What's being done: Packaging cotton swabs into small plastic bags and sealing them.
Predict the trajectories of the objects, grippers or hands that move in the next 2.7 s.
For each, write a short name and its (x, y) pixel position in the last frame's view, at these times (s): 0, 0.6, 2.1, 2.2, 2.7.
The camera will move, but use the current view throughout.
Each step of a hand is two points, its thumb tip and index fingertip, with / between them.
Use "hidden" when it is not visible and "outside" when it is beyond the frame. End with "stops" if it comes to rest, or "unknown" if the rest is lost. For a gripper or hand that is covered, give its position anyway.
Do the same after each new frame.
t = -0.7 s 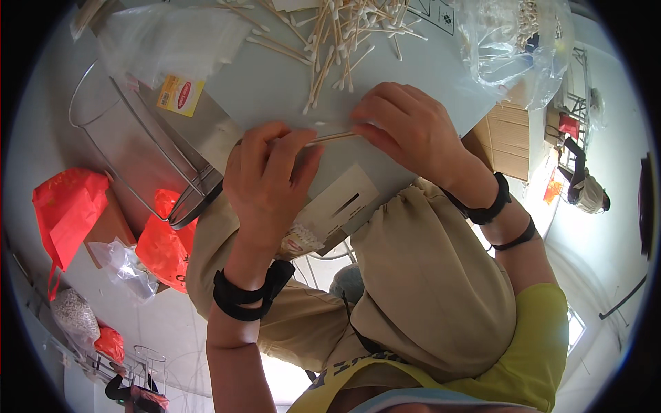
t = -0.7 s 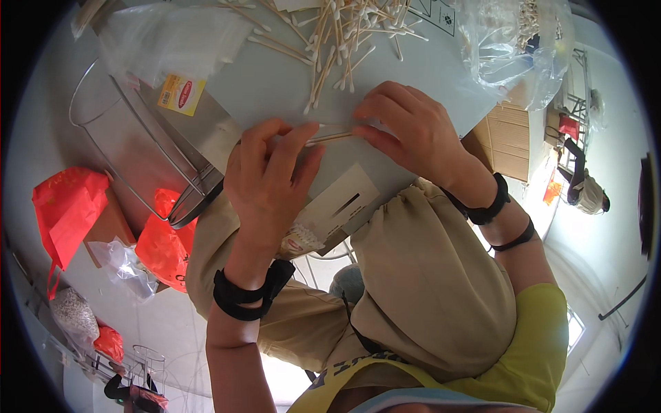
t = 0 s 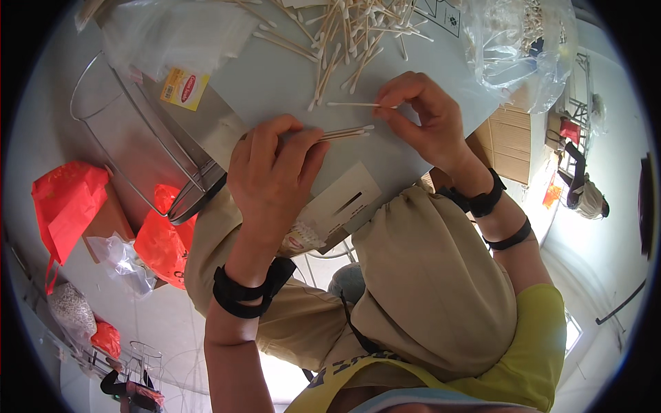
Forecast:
small bunch of cotton swabs: (339, 134) (339, 132) (328, 141) stops
single wooden cotton swab: (362, 104) (340, 121) (333, 126) (334, 126) (320, 118)
left hand: (318, 148)/(315, 133) (323, 160)/(319, 127) (370, 195)/(333, 144) stops
right hand: (383, 119)/(385, 102) (368, 144)/(361, 113) (363, 115)/(364, 108) (362, 123)/(362, 117) (347, 123)/(348, 115)

